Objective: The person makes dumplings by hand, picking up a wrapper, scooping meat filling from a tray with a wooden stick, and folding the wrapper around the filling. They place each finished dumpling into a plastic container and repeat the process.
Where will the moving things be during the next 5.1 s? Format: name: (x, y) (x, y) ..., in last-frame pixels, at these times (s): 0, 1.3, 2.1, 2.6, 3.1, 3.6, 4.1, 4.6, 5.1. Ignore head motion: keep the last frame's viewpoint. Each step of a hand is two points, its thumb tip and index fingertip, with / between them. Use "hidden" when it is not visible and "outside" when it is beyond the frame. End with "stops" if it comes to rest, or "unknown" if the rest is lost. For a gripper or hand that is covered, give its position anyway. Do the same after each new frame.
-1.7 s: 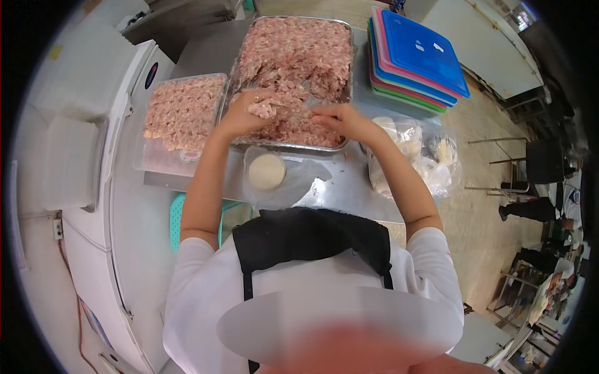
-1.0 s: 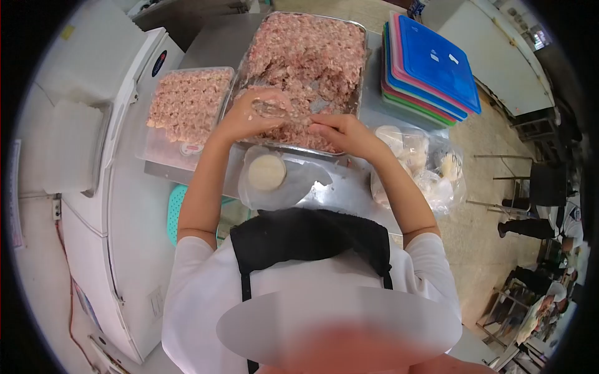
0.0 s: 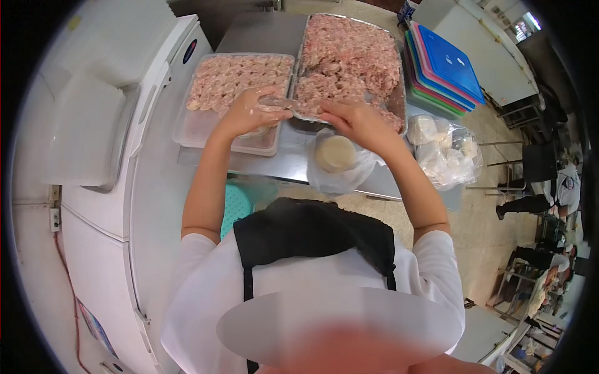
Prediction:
flat filling stick: (295, 107) (370, 115) (357, 118) (339, 113) (349, 95) (347, 83) (379, 93) (364, 90) (370, 101)
round dumpling wrapper: hidden (337, 152) (336, 150) (272, 83) (315, 79) (322, 74) (339, 76) (320, 87) (337, 93)
left hand: (287, 119)/(281, 98) (277, 117)/(274, 96) (338, 131)/(334, 132) (268, 76)/(268, 72) (295, 57)/(322, 60) (303, 50)/(330, 54) (362, 91)/(364, 75) (342, 97)/(333, 85) (356, 102)/(349, 82)
right hand: (328, 116)/(328, 105) (380, 122)/(387, 122) (372, 121)/(378, 125) (352, 113)/(354, 120) (368, 112)/(370, 107) (367, 103)/(370, 96) (399, 104)/(388, 104) (384, 109)/(379, 97) (391, 112)/(384, 104)

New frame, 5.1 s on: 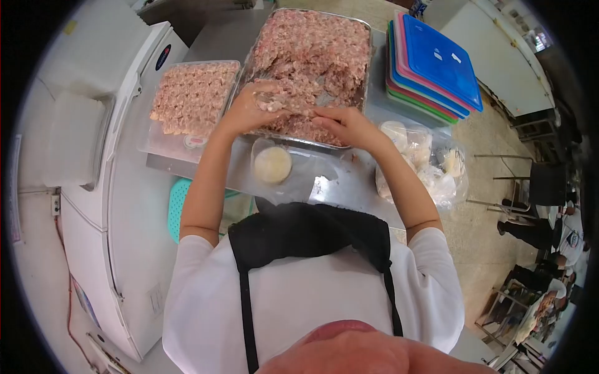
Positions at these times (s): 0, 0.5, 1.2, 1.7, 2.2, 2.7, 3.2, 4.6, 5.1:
flat filling stick: (295, 110) (318, 110) (216, 118) (204, 119) (236, 122) (255, 104) (300, 106) (284, 127) (269, 84)
round dumpling wrapper: (270, 101) (268, 100) (210, 110) (152, 118) (166, 122) hidden hidden hidden hidden
round dumpling wrapper: (272, 164) (272, 164) (272, 164) (272, 164) (272, 164) (272, 164) (272, 164) (261, 145) (260, 80)
left hand: (281, 112)/(277, 89) (277, 106)/(275, 84) (205, 126)/(206, 101) (150, 129)/(145, 114) (165, 129)/(153, 108) (164, 125)/(168, 108) (273, 99)/(273, 74) (243, 136)/(252, 136) (228, 69)/(254, 64)
right hand: (320, 123)/(318, 112) (344, 122)/(347, 117) (230, 138)/(242, 125) (212, 139)/(222, 128) (238, 133)/(244, 127) (268, 135)/(274, 126) (322, 132)/(324, 128) (297, 134)/(303, 135) (282, 110)/(286, 101)

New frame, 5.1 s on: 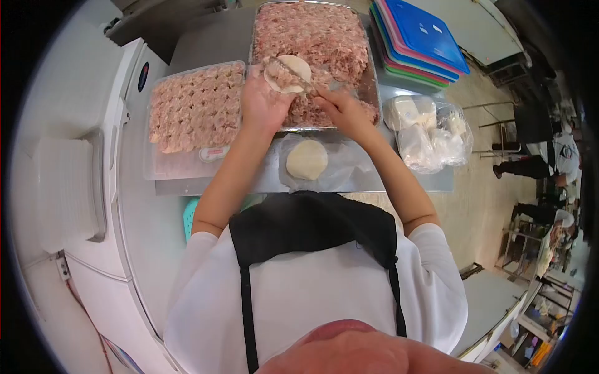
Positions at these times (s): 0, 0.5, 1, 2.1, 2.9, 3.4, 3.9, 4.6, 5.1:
flat filling stick: (298, 78) (304, 88) (348, 83) (325, 102) (290, 118) (206, 154) (165, 163) (259, 144) (278, 137)
round dumpling wrapper: (288, 74) (280, 86) (307, 77) (308, 96) (259, 113) (196, 148) (162, 162) (146, 150) (151, 146)
left hand: (255, 65)/(280, 58) (259, 69)/(275, 65) (324, 84)/(305, 48) (325, 108)/(323, 93) (275, 128)/(268, 110) (209, 160)/(204, 144) (176, 176)/(171, 151) (149, 160)/(142, 145) (157, 154)/(147, 142)
right hand: (319, 101)/(317, 92) (343, 108)/(337, 97) (373, 97)/(366, 96) (359, 110)/(349, 102) (325, 127)/(321, 113) (243, 166)/(240, 146) (195, 180)/(196, 159) (267, 165)/(274, 152) (284, 159)/(290, 146)

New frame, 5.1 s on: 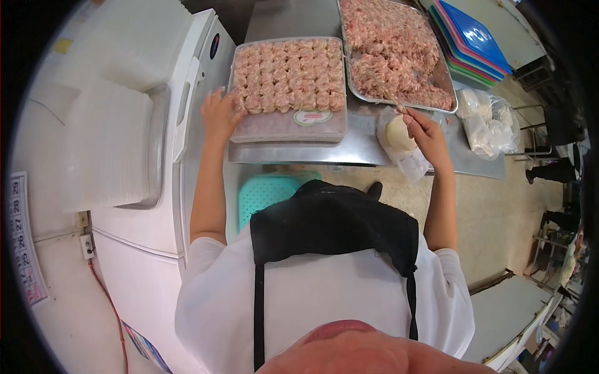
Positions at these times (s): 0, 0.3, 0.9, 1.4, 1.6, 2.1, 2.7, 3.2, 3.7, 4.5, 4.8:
flat filling stick: (395, 101) (408, 92) (435, 83) (416, 96) (417, 98) (421, 90) (422, 72) (437, 60) (431, 78) (420, 73) (441, 65)
round dumpling wrapper: (401, 133) (401, 133) (401, 133) (402, 129) (385, 111) (364, 74) (390, 61) (396, 53) (400, 72) (390, 72) (415, 69)
left hand: (242, 113)/(233, 98) (244, 110)/(236, 95) (413, 144)/(412, 130) (410, 113)/(402, 115) (403, 103)/(393, 101) (359, 59)/(364, 56) (373, 39)/(393, 46) (396, 39)/(401, 36) (414, 81)/(408, 60) (407, 79)/(392, 67) (437, 78)/(421, 56)
right hand: (404, 119)/(402, 112) (421, 107)/(419, 100) (453, 86)/(454, 88) (432, 98)/(431, 98) (432, 101)/(430, 103) (438, 96)/(438, 102) (440, 87)/(438, 80) (456, 74)/(449, 74) (455, 91)/(445, 83) (439, 82)/(432, 76) (461, 78)/(452, 73)

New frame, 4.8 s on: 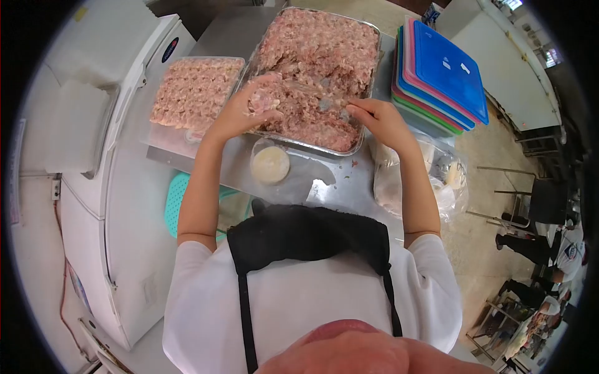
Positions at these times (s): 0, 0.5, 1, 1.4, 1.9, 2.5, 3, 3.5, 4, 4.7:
flat filling stick: (323, 94) (296, 105) (249, 122) (224, 129) (197, 133) (266, 155) (292, 130) (307, 131) (294, 127) (289, 84)
round dumpling wrapper: (264, 101) (271, 97) (239, 111) (211, 122) (170, 135) (210, 132) (208, 133) stops
round dumpling wrapper: (271, 165) (271, 165) (271, 165) (271, 165) (271, 165) (271, 165) (271, 165) (271, 165) (271, 165) (270, 93)
left hand: (282, 113)/(277, 85) (277, 114)/(275, 92) (248, 134)/(259, 113) (214, 146)/(221, 128) (170, 153)/(172, 129) (209, 144)/(207, 118) (205, 142)/(204, 117) (265, 172)/(270, 155) (269, 162)/(270, 159) (244, 76)/(266, 73)
right hand: (349, 112)/(346, 105) (328, 119)/(330, 111) (278, 150)/(283, 134) (245, 156)/(255, 140) (211, 164)/(224, 149) (269, 187)/(277, 178) (297, 153)/(304, 143) (328, 139)/(332, 140) (307, 136)/(316, 139) (294, 102)/(296, 97)

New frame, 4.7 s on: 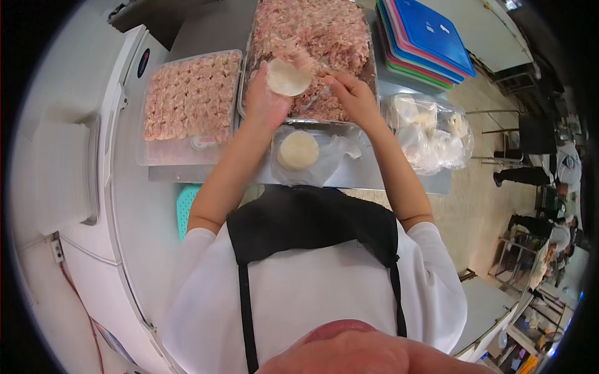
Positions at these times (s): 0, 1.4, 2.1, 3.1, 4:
flat filling stick: (314, 65) (324, 105) (359, 92) (273, 125) (309, 147)
round dumpling wrapper: (287, 78) (305, 102) (315, 94) (246, 116) (203, 154)
left hand: (261, 63)/(280, 58) (312, 112)/(318, 91) (328, 109)/(323, 75) (261, 129)/(258, 106) (210, 163)/(208, 127)
right hand: (325, 82)/(321, 77) (356, 119)/(345, 108) (387, 112)/(377, 100) (318, 136)/(313, 119) (319, 182)/(317, 171)

